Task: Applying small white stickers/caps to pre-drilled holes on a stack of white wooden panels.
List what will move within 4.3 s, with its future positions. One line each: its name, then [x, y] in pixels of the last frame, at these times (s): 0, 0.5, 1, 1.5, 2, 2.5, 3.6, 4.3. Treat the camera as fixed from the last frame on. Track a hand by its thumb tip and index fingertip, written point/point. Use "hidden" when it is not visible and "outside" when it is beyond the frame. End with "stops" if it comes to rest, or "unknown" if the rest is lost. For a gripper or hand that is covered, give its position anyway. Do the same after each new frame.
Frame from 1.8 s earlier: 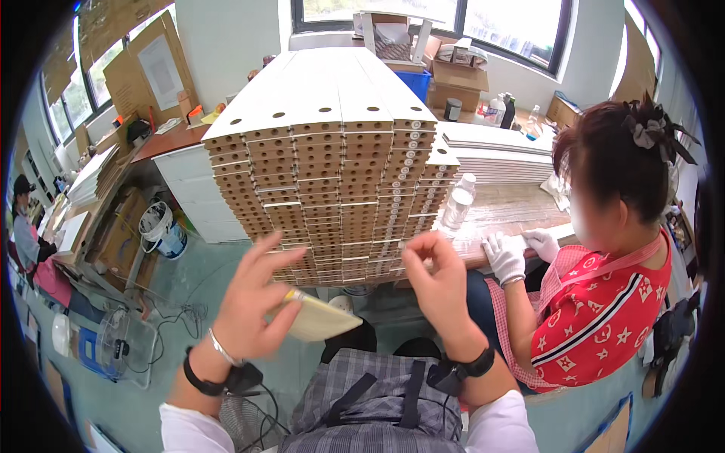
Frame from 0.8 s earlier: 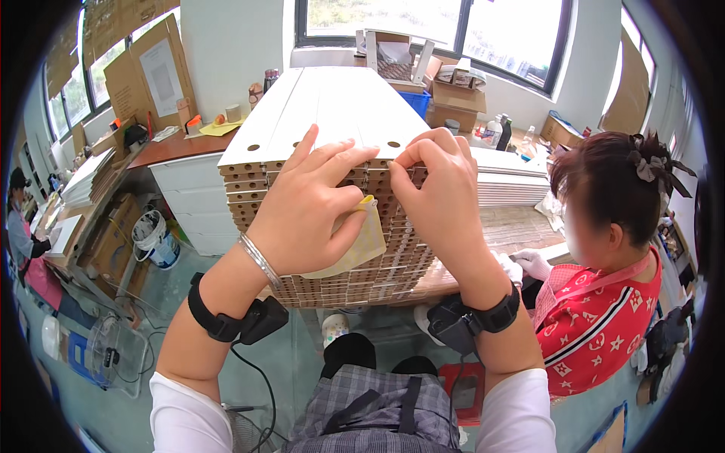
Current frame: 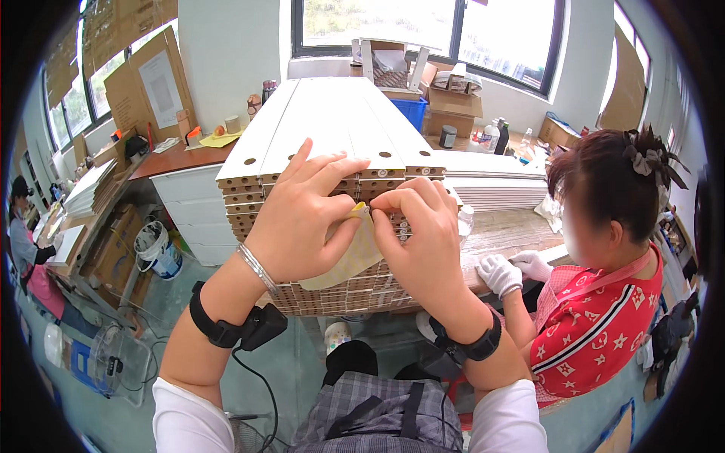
yellow-backed sticker sheet: [353, 251] [356, 251] [355, 251] [348, 259] [355, 335] [397, 323] [371, 354] [396, 382]
small round white sticker: [369, 210] [382, 205] [382, 190] [364, 208] stops
left hand: [348, 220]/[338, 221] [342, 224]/[333, 224] [346, 224]/[336, 227] [340, 230]/[330, 231] [322, 331]/[329, 319] [358, 368]/[334, 326] [359, 381]/[360, 367] [388, 380]/[388, 370]
right hand: [379, 214]/[382, 209] [385, 215]/[396, 215] [386, 195]/[395, 201] [411, 203]/[422, 214] [398, 334]/[393, 335] [437, 348]/[424, 348] [401, 378]/[404, 368] [410, 376]/[411, 370]

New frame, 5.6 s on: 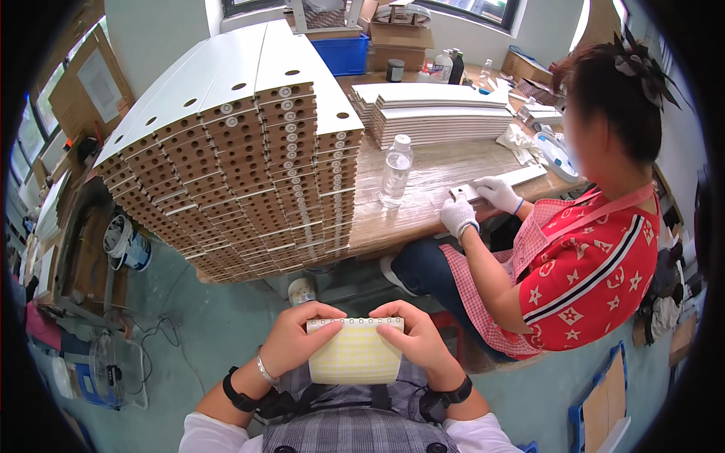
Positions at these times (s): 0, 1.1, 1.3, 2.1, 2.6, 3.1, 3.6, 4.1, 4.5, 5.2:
yellow-backed sticker sheet: [355, 351] [334, 326] [334, 322] [348, 327] [355, 324] [355, 327] [359, 322] [353, 319] [353, 325] [355, 335]
left hand: [340, 327]/[341, 317] [315, 311]/[316, 304] [315, 307]/[316, 300] [323, 306]/[322, 297] [329, 305]/[328, 299] [327, 308]/[327, 299] [332, 307]/[331, 300] [328, 304]/[329, 294] [331, 311]/[332, 296] [339, 322]/[342, 312]
right hand: [378, 329]/[371, 314] [352, 308]/[350, 304] [353, 305]/[350, 300] [372, 301]/[370, 298] [379, 302]/[377, 297] [379, 301]/[377, 296] [391, 304]/[393, 297] [384, 305]/[387, 288] [369, 308]/[365, 303] [367, 315]/[363, 309]

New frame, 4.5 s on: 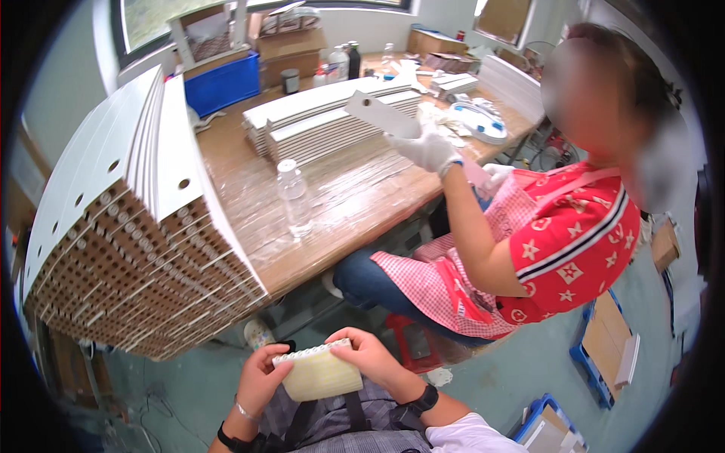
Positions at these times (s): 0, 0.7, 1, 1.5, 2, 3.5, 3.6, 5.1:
yellow-backed sticker sheet: [321, 371] [328, 382] [328, 383] [316, 377] [282, 388] [243, 381] [238, 379] [228, 368]
left hand: [291, 365]/[286, 348] [304, 374]/[304, 361] [304, 373]/[304, 358] [301, 380]/[298, 365] [264, 387]/[264, 375] [227, 387]/[226, 374] [222, 385]/[222, 372] [211, 371]/[211, 362]
right hand: [331, 349]/[325, 343] [332, 356]/[325, 351] [329, 356]/[322, 349] [327, 357]/[325, 352] [303, 329]/[294, 312] [236, 242]/[236, 222] [242, 269]/[240, 254] [209, 206]/[217, 202]

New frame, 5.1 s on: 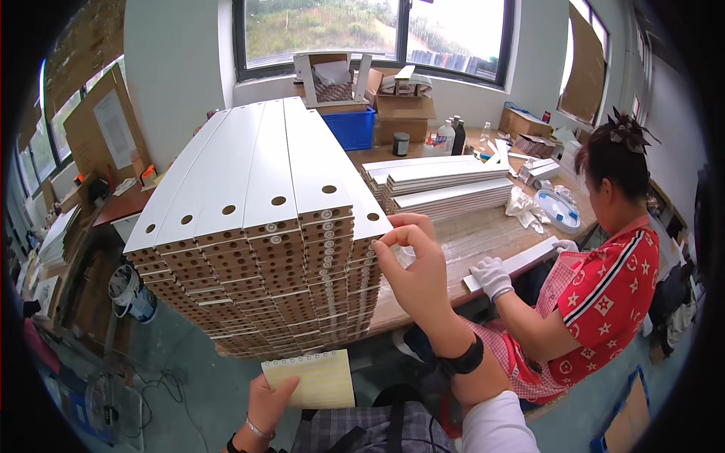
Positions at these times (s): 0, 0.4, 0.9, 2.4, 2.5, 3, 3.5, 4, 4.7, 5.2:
yellow-backed sticker sheet: [312, 381] [313, 382] [311, 386] [336, 395] [338, 395] [341, 399] [343, 398] [351, 402] [311, 402] [296, 397]
left hand: [295, 379]/[296, 371] [296, 380]/[297, 373] [295, 384]/[294, 377] [320, 396]/[319, 388] [323, 395]/[322, 387] [328, 399]/[327, 390] [325, 393]/[325, 382] [329, 398]/[330, 386] [294, 394]/[295, 387] [279, 387]/[281, 382]
right hand: [376, 248]/[384, 247] [376, 246]/[384, 247] [377, 241]/[389, 244] outside outside outside [421, 387]/[421, 373] [374, 401]/[369, 392] [351, 370]/[348, 366] [334, 364]/[334, 362]

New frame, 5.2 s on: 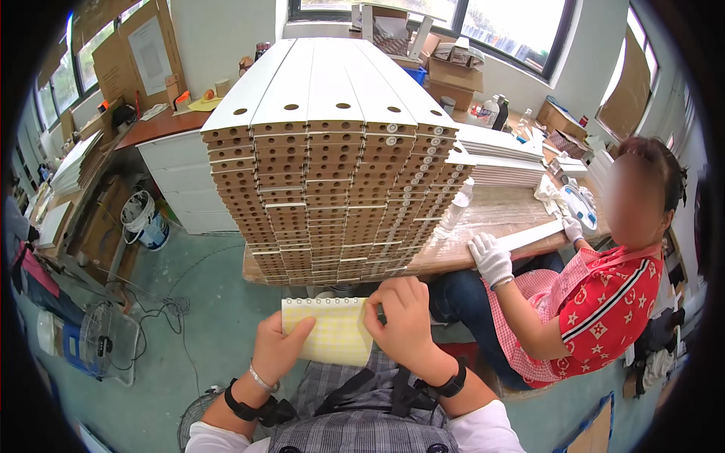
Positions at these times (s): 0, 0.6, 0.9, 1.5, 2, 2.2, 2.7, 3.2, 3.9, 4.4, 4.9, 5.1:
yellow-backed sticker sheet: [330, 331] [358, 231] [366, 190] [368, 186] [362, 185] [358, 187] [361, 187] [364, 187] [344, 203] [337, 211] [327, 223] [323, 230]
small round white sticker: [366, 301] [395, 160] [395, 158] [388, 157] stops
small round white sticker: hidden hidden hidden hidden [372, 191] [370, 198] [387, 163] [379, 166] stops
small round white sticker: hidden hidden hidden hidden hidden hidden hidden hidden [385, 188] [388, 167] [377, 178] [377, 178]
left hand: [312, 319]/[314, 315] [323, 231]/[328, 226] [343, 187]/[340, 177] [350, 179]/[348, 169] [348, 175]/[349, 165] [348, 176]/[346, 166] [346, 180]/[337, 170] [348, 180]/[344, 168] [340, 180]/[340, 175] [334, 189]/[331, 180] [324, 198]/[319, 193] [324, 208]/[311, 201]
right hand: [375, 301]/[378, 299] [407, 158]/[411, 162] [408, 148]/[413, 152] [417, 143]/[426, 150] [402, 174]/[412, 167] [399, 182]/[409, 179] [404, 152]/[408, 155] [420, 150]/[427, 156] [397, 185]/[409, 182] [395, 173]/[400, 175] [398, 183]/[403, 184] [374, 207]/[382, 204]

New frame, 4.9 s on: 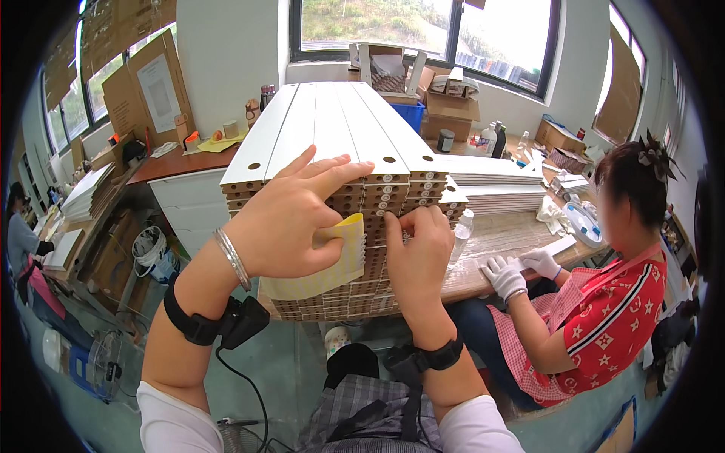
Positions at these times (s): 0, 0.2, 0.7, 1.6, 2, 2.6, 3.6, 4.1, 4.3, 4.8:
yellow-backed sticker sheet: [333, 259] [330, 265] [329, 265] [330, 267] [326, 274] [321, 275] [322, 273] [321, 272] [324, 267] [339, 253]
small round white sticker: hidden [367, 235] [385, 230] [376, 224] stops
left hand: [330, 238]/[325, 234] [330, 246]/[318, 241] [330, 246]/[321, 240] [327, 247]/[320, 241] [321, 254]/[320, 247] [317, 257]/[308, 250] [316, 252]/[309, 247] [316, 248]/[309, 244] [323, 246]/[311, 241] [337, 230]/[324, 226]
right hand: [395, 222]/[399, 222] [373, 244]/[379, 241] [383, 241]/[390, 241] [374, 248]/[382, 245] [371, 260]/[377, 259] [369, 245]/[376, 248] [371, 254]/[377, 255] [372, 248]/[378, 251] [373, 256]/[378, 255] [380, 250]/[387, 249]

